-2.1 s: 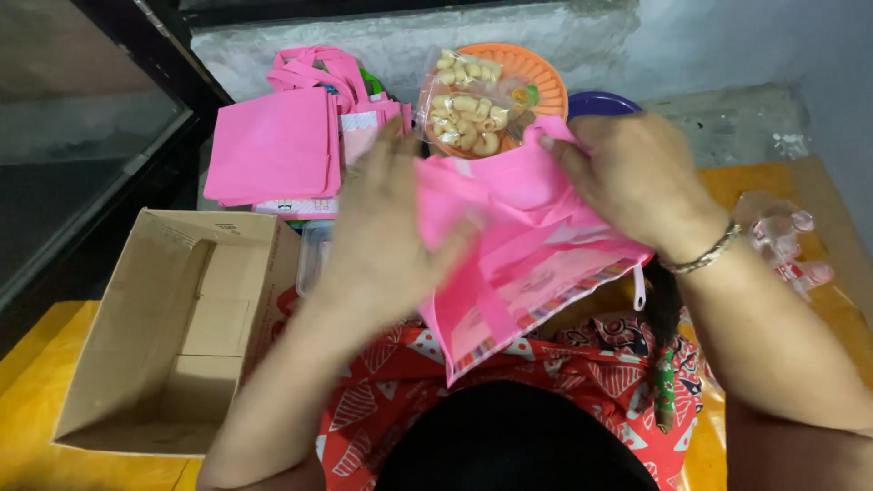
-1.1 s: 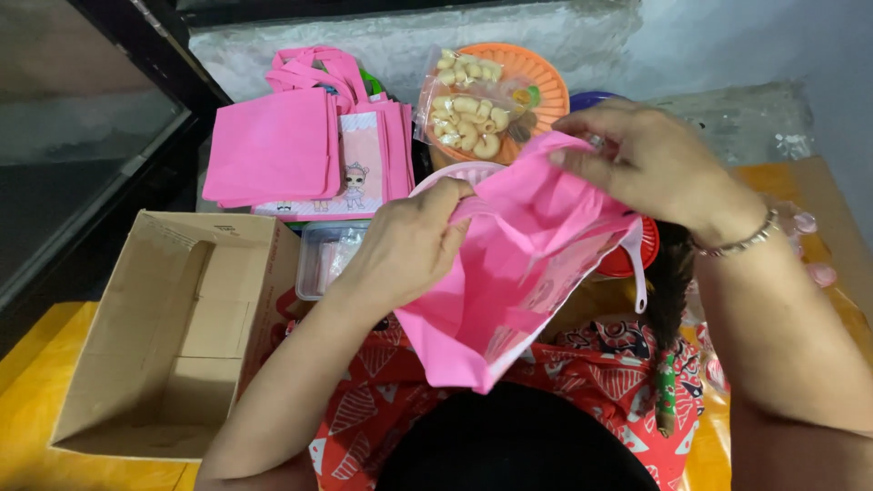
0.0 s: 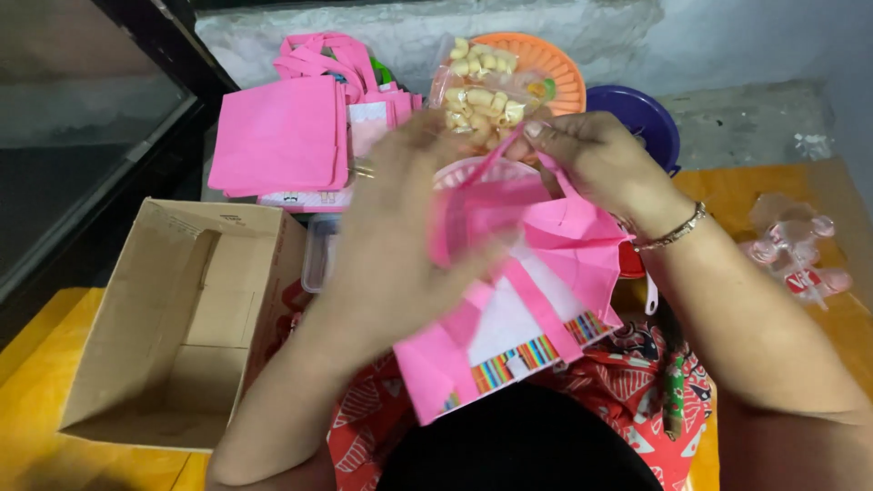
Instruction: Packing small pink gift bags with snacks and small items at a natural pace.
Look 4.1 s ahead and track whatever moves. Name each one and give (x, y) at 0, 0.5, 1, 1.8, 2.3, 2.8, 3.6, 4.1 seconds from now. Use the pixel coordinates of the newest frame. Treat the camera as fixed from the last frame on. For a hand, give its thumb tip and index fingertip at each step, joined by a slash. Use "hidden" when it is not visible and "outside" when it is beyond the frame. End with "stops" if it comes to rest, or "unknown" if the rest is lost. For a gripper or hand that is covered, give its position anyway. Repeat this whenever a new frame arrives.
pink gift bag with striped trim: (511, 286) (479, 278) (483, 290) (510, 304) (506, 273) (521, 236) (518, 246) (531, 255)
clear packet of pale curled snacks: (483, 115) (483, 115) (483, 115) (483, 115) (483, 115) (475, 103) (570, 105) (583, 173)
left hand: (503, 233)/(468, 136) (450, 196)/(451, 200) (429, 212)/(415, 197) (425, 256)/(444, 237) (449, 229)/(475, 205) (473, 198)/(498, 170) (451, 226)/(487, 231) (456, 247)/(478, 245)
right hand: (527, 119)/(524, 152) (581, 149)/(589, 103) (604, 261)/(591, 245) (595, 151)/(581, 171) (477, 158)/(479, 101) (479, 125)/(494, 74) (573, 122)/(606, 106) (572, 179)/(597, 186)

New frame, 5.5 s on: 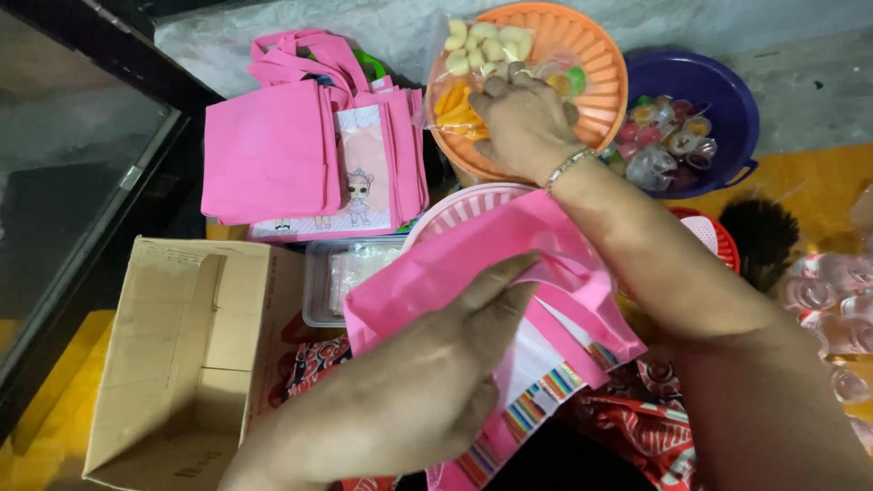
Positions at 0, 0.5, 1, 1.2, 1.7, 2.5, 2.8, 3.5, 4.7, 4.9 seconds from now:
pink gift bag with striped trim: (525, 327) (512, 356) (570, 413) (560, 394) (502, 373) (483, 366) (481, 378) (544, 416) (510, 398) (509, 401)
clear packet of orange snack sticks: (461, 110) (484, 89) (811, 400) (636, 424) (551, 344) (470, 389) (451, 383) (532, 412) (493, 322) (487, 330)
left hand: (478, 375)/(538, 277) (478, 380)/(533, 278) (527, 379)/(555, 240) (528, 357)/(520, 230) (463, 332)/(469, 222) (461, 299)/(478, 240) (433, 321)/(471, 236) (475, 358)/(482, 263) (398, 398)/(475, 296) (400, 391)/(474, 285)
right hand: (479, 149)/(480, 104) (514, 68)/(510, 66) outside/(783, 244) (663, 324)/(668, 308) (587, 263)/(574, 260) (497, 321)/(489, 295) (490, 291)/(474, 254) (574, 308)/(568, 286) (545, 249)/(544, 242) (535, 262)/(538, 246)

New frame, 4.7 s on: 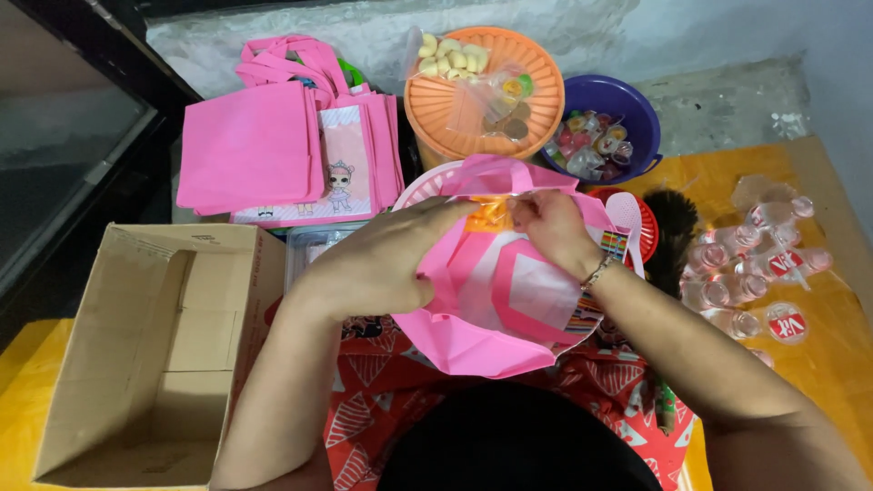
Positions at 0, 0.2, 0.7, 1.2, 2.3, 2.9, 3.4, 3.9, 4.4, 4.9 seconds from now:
pink gift bag with striped trim: (505, 273) (504, 273) (518, 282) (514, 285) (502, 232) (489, 231) (499, 252) (478, 275) (485, 286) (476, 284)
clear packet of pale curled snacks: (452, 57) (452, 57) (452, 57) (452, 57) (452, 57) (437, 74) outside (554, 249) (497, 297) (488, 283)
clear packet of orange snack sticks: (488, 214) (489, 212) (498, 215) (493, 217) (480, 201) (478, 197) (475, 193) (482, 214) (482, 209) (481, 217)
left hand: (416, 281)/(472, 200) (418, 274)/(472, 189) (421, 275)/(464, 167) (431, 288)/(469, 184) (442, 277)/(481, 184) (439, 282)/(478, 184) (434, 277)/(468, 168) (430, 270)/(467, 173) (430, 286)/(468, 187) (430, 281)/(467, 186)
right hand: (510, 212)/(509, 208) (504, 218)/(505, 209) (522, 242)/(540, 213) (526, 252)/(548, 216) (471, 74)/(469, 38) (459, 91)/(444, 51) (515, 11)/(516, 4) (550, 293)/(531, 239) (469, 286)/(475, 264) (477, 302)/(496, 261)

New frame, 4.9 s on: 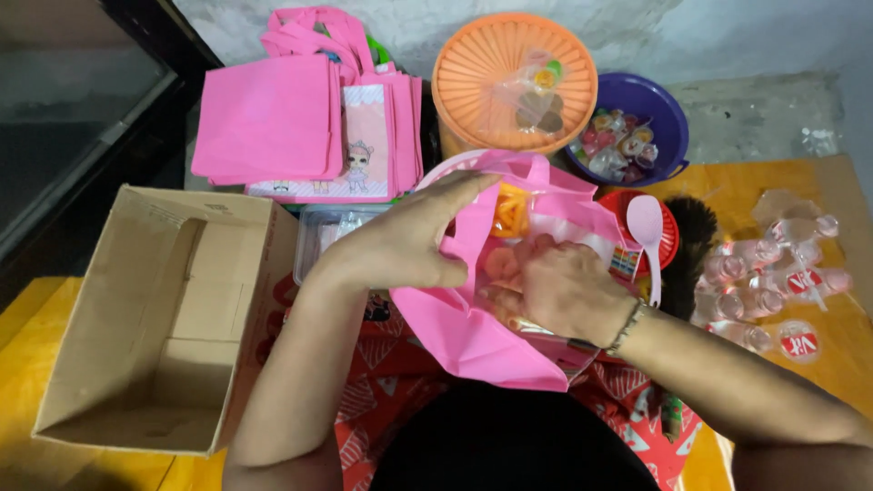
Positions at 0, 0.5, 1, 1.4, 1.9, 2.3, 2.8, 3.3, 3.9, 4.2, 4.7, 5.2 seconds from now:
pink gift bag with striped trim: (498, 280) (504, 276) (508, 277) (521, 276) (529, 268) (526, 267) (525, 278) (514, 290) (513, 297) (517, 297) (509, 280) (511, 282)
clear packet of pale curled snacks: (502, 280) (496, 306) (505, 296) (508, 307) stops
clear packet of orange snack sticks: (509, 211) (513, 219) (518, 217) (519, 215) (523, 207) (520, 206) (524, 214) (527, 223) (526, 232) (528, 231) (524, 218) (523, 219)
clear packet of brown cookies: (537, 112) (537, 112) (537, 112) (537, 112) (537, 112) (535, 105) (647, 120) (628, 289) (565, 272) (558, 270) (546, 245) (539, 250)
left hand: (451, 273)/(496, 178) (454, 275)/(497, 181) (453, 275)/(498, 182) (447, 277)/(497, 185) (449, 274)/(499, 184) (449, 268)/(499, 180) (457, 273)/(499, 187) (465, 280)/(504, 188) (484, 289)/(516, 192) (485, 292)/(516, 200) (494, 301)/(530, 197) (494, 308)/(538, 215)
right hand: (492, 298)/(514, 258) (510, 346)/(486, 297) (509, 321)/(505, 277) (644, 205)/(622, 198) (510, 139)/(549, 120) (554, 122)/(542, 107) (692, 115)/(662, 105) (646, 284)/(645, 266) (596, 263)/(603, 251) (564, 261)/(602, 240) (577, 246)/(585, 247) (557, 259)/(564, 247)

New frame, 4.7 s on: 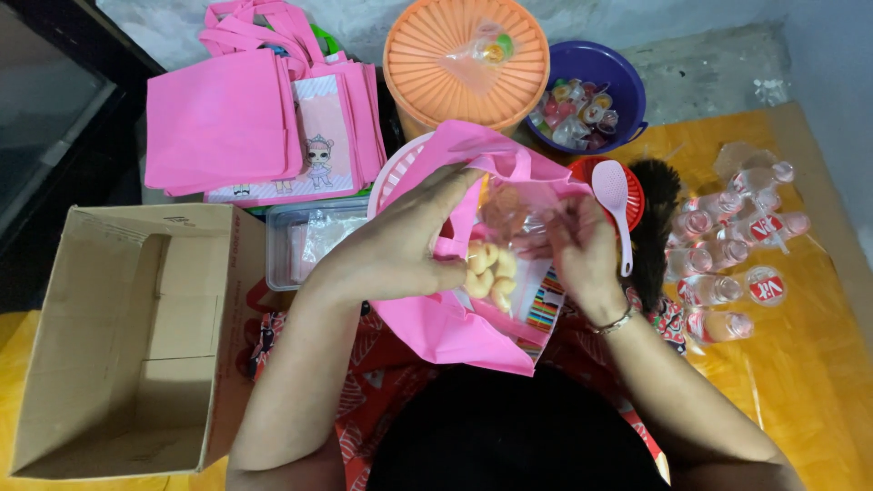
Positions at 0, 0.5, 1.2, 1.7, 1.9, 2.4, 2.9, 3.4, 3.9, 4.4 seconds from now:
pink gift bag with striped trim: (475, 252) (477, 254) (481, 242) (472, 237) (470, 238) (472, 233) (477, 238) (478, 223) (472, 216) (483, 238)
clear packet of brown cookies: (511, 215) (506, 221) (498, 224) (498, 224) (498, 232) (488, 223) (499, 226) stops
clear packet of colorful jelly cups: (491, 46) (491, 46) (491, 46) (491, 46) (491, 46) (491, 46) (491, 46) (472, 54) (499, 44) (620, 156)
left hand: (462, 275)/(487, 167) (463, 281)/(497, 184) (456, 282)/(479, 177) (450, 275)/(472, 170) (445, 278)/(470, 166) (433, 274)/(464, 169) (433, 277)/(464, 174) (421, 270)/(450, 169) (415, 265)/(447, 165) (437, 271)/(460, 169)
right hand: (543, 214)/(551, 214) (527, 229)/(532, 216) (468, 310)/(463, 259) (497, 309)/(473, 253) (533, 266)/(514, 232) (507, 258)/(492, 234) (590, 108)/(585, 104) (456, 70)/(470, 12) (487, 27)/(485, 25) (664, 94)/(644, 99)

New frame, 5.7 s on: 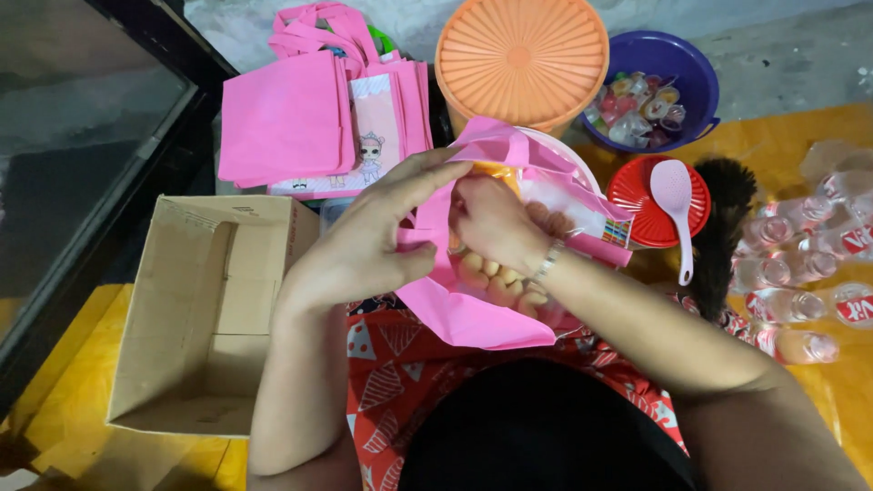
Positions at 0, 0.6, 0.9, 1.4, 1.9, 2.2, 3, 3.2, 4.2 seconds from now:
pink gift bag with striped trim: (505, 239) (508, 242) (525, 259) (513, 257) (514, 258) (516, 258) (529, 258) (549, 258) (551, 265)
clear packet of pale curled snacks: (496, 277) (496, 277) (497, 281) (525, 283) (528, 279) (523, 288) (550, 283) stops
clear packet of orange snack sticks: (499, 173) (498, 203) (506, 210) (517, 214) (516, 212) (514, 211) (511, 206) (541, 208) (541, 214)
left hand: (417, 249)/(476, 169) (416, 273)/(484, 204) (458, 301)/(490, 203) (473, 310)/(510, 204) (485, 315)/(513, 210) (487, 314)/(515, 207) (467, 293)/(506, 197) (471, 288)/(540, 201) (474, 323)/(475, 227)
right hand: (458, 220)/(454, 227) (585, 289)/(584, 270) (512, 303)/(513, 257) (557, 258)/(546, 221) (559, 265)/(563, 243) (542, 289)/(567, 265) (599, 255)/(608, 280) (621, 227)/(624, 253) (844, 286)/(853, 283)

